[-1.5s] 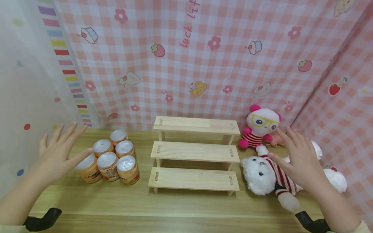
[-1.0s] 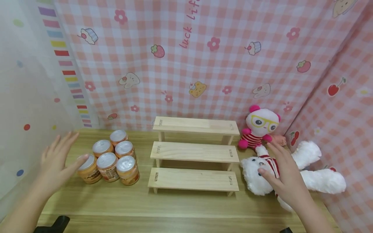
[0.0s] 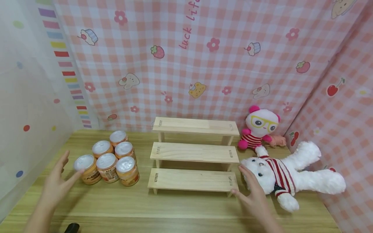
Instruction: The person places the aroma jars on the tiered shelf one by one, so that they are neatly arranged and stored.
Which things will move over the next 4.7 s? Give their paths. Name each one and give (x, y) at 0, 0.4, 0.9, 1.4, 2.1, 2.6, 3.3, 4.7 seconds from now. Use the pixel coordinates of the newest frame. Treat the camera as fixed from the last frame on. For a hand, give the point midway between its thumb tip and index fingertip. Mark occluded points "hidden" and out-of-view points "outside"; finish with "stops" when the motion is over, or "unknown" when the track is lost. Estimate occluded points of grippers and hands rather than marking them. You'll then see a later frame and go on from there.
orange aroma jar with silver lid: (87, 170) (87, 170) (87, 169) (87, 169) (84, 170) (77, 163) (74, 152) (134, 132)
left hand: (80, 157) (82, 160) (87, 163) (87, 162) (84, 163) (76, 157) (74, 146) (133, 125)

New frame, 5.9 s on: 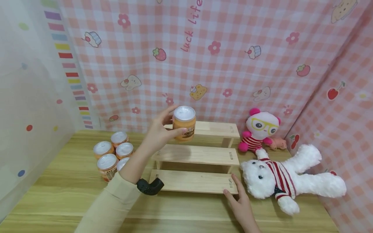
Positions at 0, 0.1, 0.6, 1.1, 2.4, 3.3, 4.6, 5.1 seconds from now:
orange aroma jar with silver lid: (184, 124) (187, 122) (202, 117) (214, 115) (214, 119) stops
left hand: (184, 116) (187, 115) (201, 110) (211, 108) (211, 111) (185, 122) (109, 153) (105, 160)

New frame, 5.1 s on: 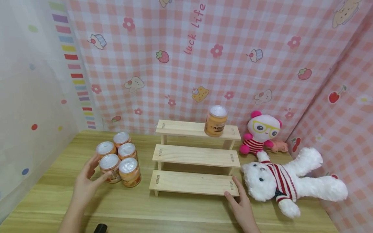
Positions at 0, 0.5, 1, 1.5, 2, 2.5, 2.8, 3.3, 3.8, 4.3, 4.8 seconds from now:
orange aroma jar with silver lid: (111, 168) (111, 168) (111, 168) (111, 169) (106, 167) (104, 159) (112, 155) (131, 145) (153, 136) (172, 126) (185, 119)
left hand: (107, 160) (110, 164) (112, 164) (111, 164) (106, 161) (104, 155) (112, 150) (131, 140) (152, 131) (170, 122) (183, 114)

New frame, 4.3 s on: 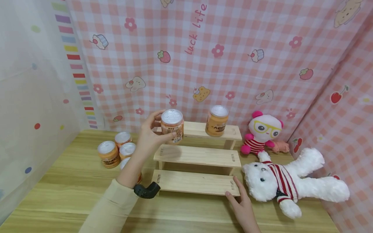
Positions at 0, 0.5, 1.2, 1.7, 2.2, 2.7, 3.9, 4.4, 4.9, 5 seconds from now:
orange aroma jar with silver lid: (173, 126) (185, 119) stops
left hand: (171, 122) (184, 114) (186, 112) (186, 112) (182, 114) (169, 126) (118, 143) (108, 144) stops

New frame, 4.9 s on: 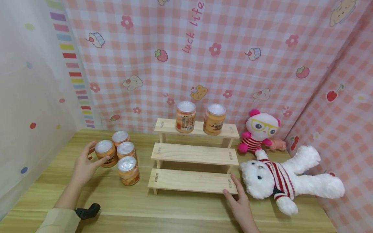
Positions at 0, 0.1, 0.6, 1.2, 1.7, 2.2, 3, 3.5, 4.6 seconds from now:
orange aroma jar with silver lid: (107, 154) (106, 153) (106, 154) (106, 154) (105, 156) (100, 154) (101, 150) (118, 150) (165, 149)
left hand: (106, 146) (106, 147) (108, 148) (108, 148) (106, 149) (101, 148) (102, 144) (118, 145) (164, 143)

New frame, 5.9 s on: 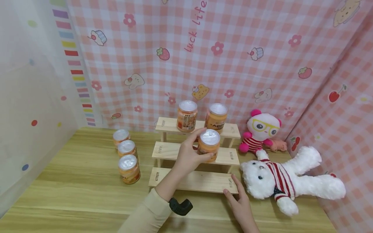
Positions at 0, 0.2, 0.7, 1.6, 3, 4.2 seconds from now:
left hand: (208, 140) (211, 139) (213, 139) (212, 140) (154, 149) (129, 162)

